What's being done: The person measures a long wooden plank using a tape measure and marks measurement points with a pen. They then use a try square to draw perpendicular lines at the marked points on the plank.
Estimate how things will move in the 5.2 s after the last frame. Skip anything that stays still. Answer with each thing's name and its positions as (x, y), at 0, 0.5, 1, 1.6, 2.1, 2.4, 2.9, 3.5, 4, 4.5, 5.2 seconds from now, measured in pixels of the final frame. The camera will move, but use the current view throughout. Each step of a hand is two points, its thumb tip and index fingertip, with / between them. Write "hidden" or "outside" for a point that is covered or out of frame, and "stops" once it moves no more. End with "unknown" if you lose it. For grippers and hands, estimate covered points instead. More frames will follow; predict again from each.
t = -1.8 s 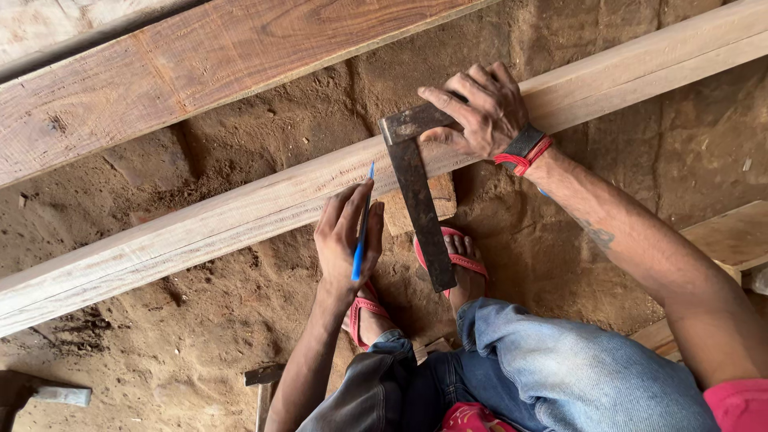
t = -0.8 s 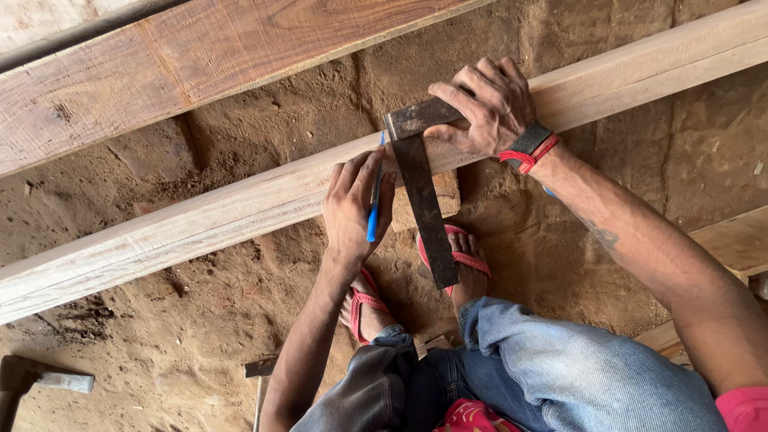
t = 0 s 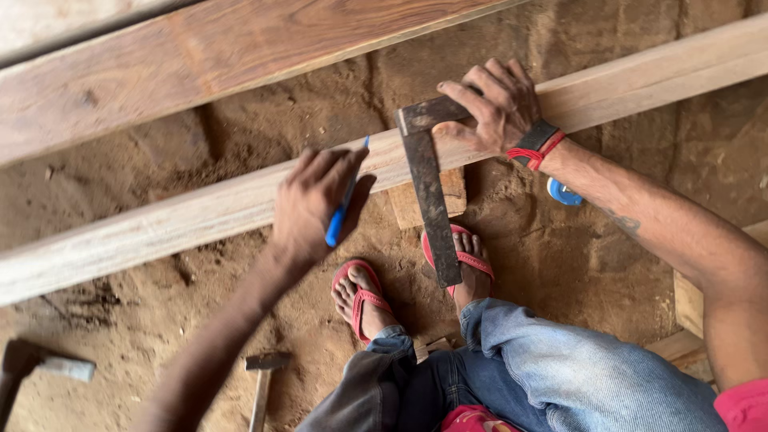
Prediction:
dark metal try square: (428, 180) (408, 189) (403, 190) (400, 188) (400, 191) (401, 191) (400, 192) (401, 193) (396, 193) stops
blue ballpoint pen: (348, 194) (305, 199) (321, 173) (319, 169) (322, 175) (325, 175) (378, 257) (381, 272) (312, 219) (332, 190) (360, 234)
left hand: (367, 179)/(362, 152) (338, 170)/(341, 165) (352, 153)/(354, 144) (353, 154)/(352, 141) (351, 159)/(353, 146) (353, 156)/(355, 145) (387, 228)/(390, 220) (392, 246)/(394, 238) (337, 192)/(330, 175) (356, 169)/(350, 152) (372, 200)/(367, 179)
right hand: (444, 135)/(451, 87) (422, 145)/(429, 90) (422, 143)/(422, 87) (417, 143)/(419, 90) (415, 141)/(428, 100) (415, 143)/(428, 100) (419, 146)/(430, 101) (420, 146)/(428, 102) (411, 147)/(425, 106) stops

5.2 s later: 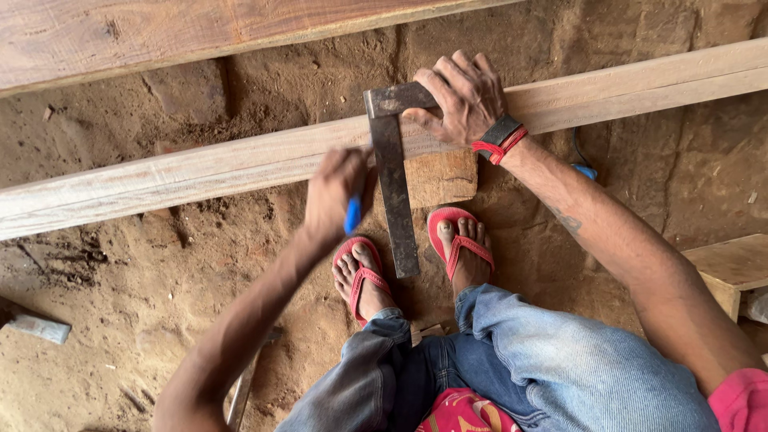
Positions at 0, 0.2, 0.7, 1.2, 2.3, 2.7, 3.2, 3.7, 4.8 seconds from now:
dark metal try square: (392, 167) (394, 167) (390, 169) (392, 170) (394, 178) (399, 186) (393, 194) (395, 202) (393, 188)
blue ballpoint pen: (358, 200) (359, 234) (356, 239) (252, 169) (275, 195) (279, 191) (263, 195) (267, 199) (278, 192)
long pale wooden plank: (348, 137) (348, 137) (348, 137) (350, 144) (293, 118) (305, 161) (323, 197) (333, 203) (318, 195)
left hand: (372, 167)/(369, 147) (381, 197)/(378, 183) (382, 209)/(377, 187) (273, 150)/(262, 130) (275, 182)/(273, 158) (290, 173)/(280, 160) (278, 179)/(265, 164) (281, 178)/(268, 167) (301, 206)/(277, 162)
right hand: (410, 117)/(426, 79) (410, 120)/(427, 83) (409, 121)/(424, 85) (408, 117)/(431, 95) (404, 131)/(424, 103) (408, 139)/(427, 105) (411, 153)/(424, 101) (410, 154)/(423, 106) (413, 134)/(434, 98)

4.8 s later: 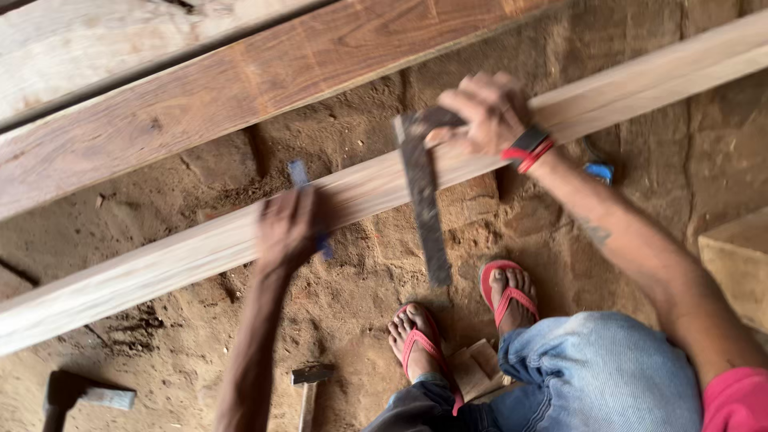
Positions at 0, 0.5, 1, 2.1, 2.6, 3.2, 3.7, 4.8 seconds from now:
dark metal try square: (422, 192) (615, 205) (561, 201) (534, 205) stops
blue ballpoint pen: (312, 210) (179, 229) (179, 257) (337, 225) (290, 205) (179, 243) (226, 205) (213, 210)
long pale wooden plank: (366, 188) (309, 197) (345, 176) stops
blue and white tape measure: (598, 174) (598, 174) (598, 174) (458, 167) (344, 170) (456, 143) (517, 120) (520, 132)
left hand: (334, 222)/(311, 181) (204, 252)/(182, 213) (212, 256)/(171, 227) (346, 214)/(359, 209) (331, 203)/(332, 189) (226, 227)/(226, 225) (250, 210)/(248, 209) (250, 209)/(242, 207)
right hand: (436, 141)/(451, 108) (611, 194)/(627, 200) (610, 194)/(624, 205) (457, 142)/(427, 151) (323, 173)/(344, 144) (451, 150)/(445, 140) (503, 127)/(519, 117) (496, 135)/(516, 123)

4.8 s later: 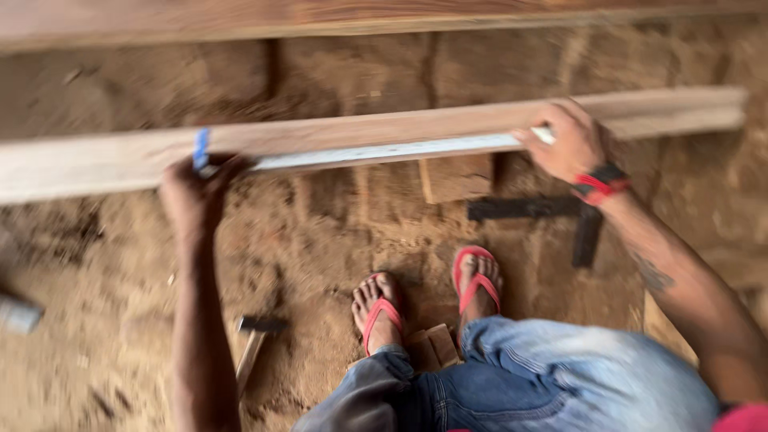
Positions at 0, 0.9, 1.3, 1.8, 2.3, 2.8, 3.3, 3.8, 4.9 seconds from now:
blue ballpoint pen: (202, 152) (190, 154) (339, 155) (387, 160) (389, 161) (390, 163) (388, 163) (385, 160) (388, 165)
blue and white tape measure: (542, 136) (535, 141) (526, 140) stops
left hand: (245, 160)/(234, 156) (221, 159)/(218, 163) (360, 137)/(387, 148) (424, 152)/(428, 148) stops
right hand: (517, 134)/(538, 126) (510, 143)/(528, 114) (505, 144)/(527, 112) (504, 144)/(527, 112) (504, 144)/(526, 110) (503, 145)/(526, 112) stops

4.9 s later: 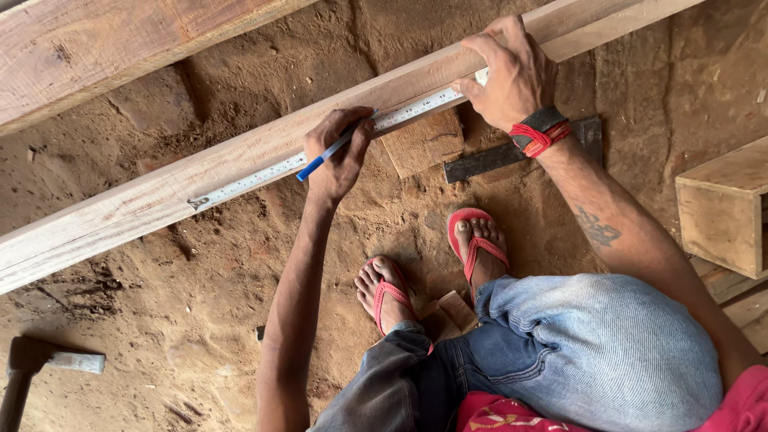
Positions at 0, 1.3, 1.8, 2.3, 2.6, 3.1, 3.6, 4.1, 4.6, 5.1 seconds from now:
blue ballpoint pen: (334, 148) (331, 150) (338, 158) (340, 157) (338, 157) (334, 152) (344, 160) (376, 152) (392, 136) (390, 126)
blue and white tape measure: (482, 77) (478, 80) (553, 51) (569, 45) (570, 44) (566, 50) (561, 52) stops
left hand: (365, 122)/(369, 113) (364, 123)/(367, 114) (364, 126)/(366, 117) (366, 129)/(367, 117) (367, 129)/(369, 115) (368, 125)/(370, 117) (384, 127)/(384, 124) (410, 126)/(409, 121) (432, 113)/(433, 107) (434, 106)/(432, 101)
right hand: (461, 84)/(472, 44) (456, 87)/(470, 46) (519, 63)/(551, 10) (534, 60)/(564, 10) (538, 58)/(567, 14) (531, 62)/(558, 19) (526, 64)/(555, 21) stops

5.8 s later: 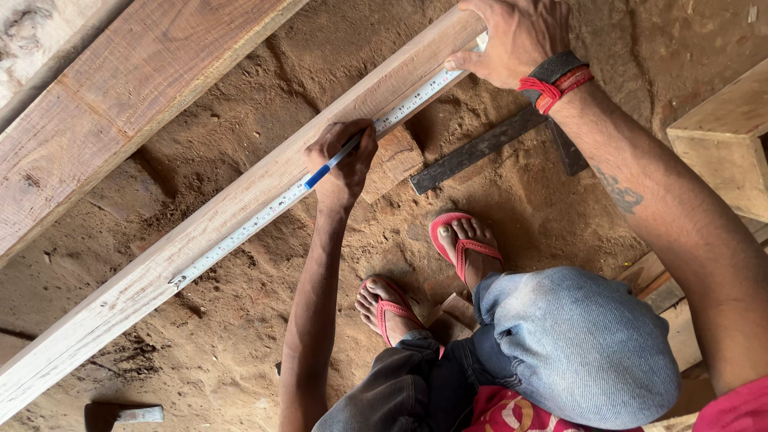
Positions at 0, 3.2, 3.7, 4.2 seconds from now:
blue ballpoint pen: (335, 160) (278, 189) (277, 192) (288, 188)
left hand: (368, 128)/(367, 124) (316, 159)/(317, 149) (316, 160)/(318, 154) (324, 156)/(324, 154)
right hand: (452, 64)/(469, 5) (463, 58)/(486, 19) unknown

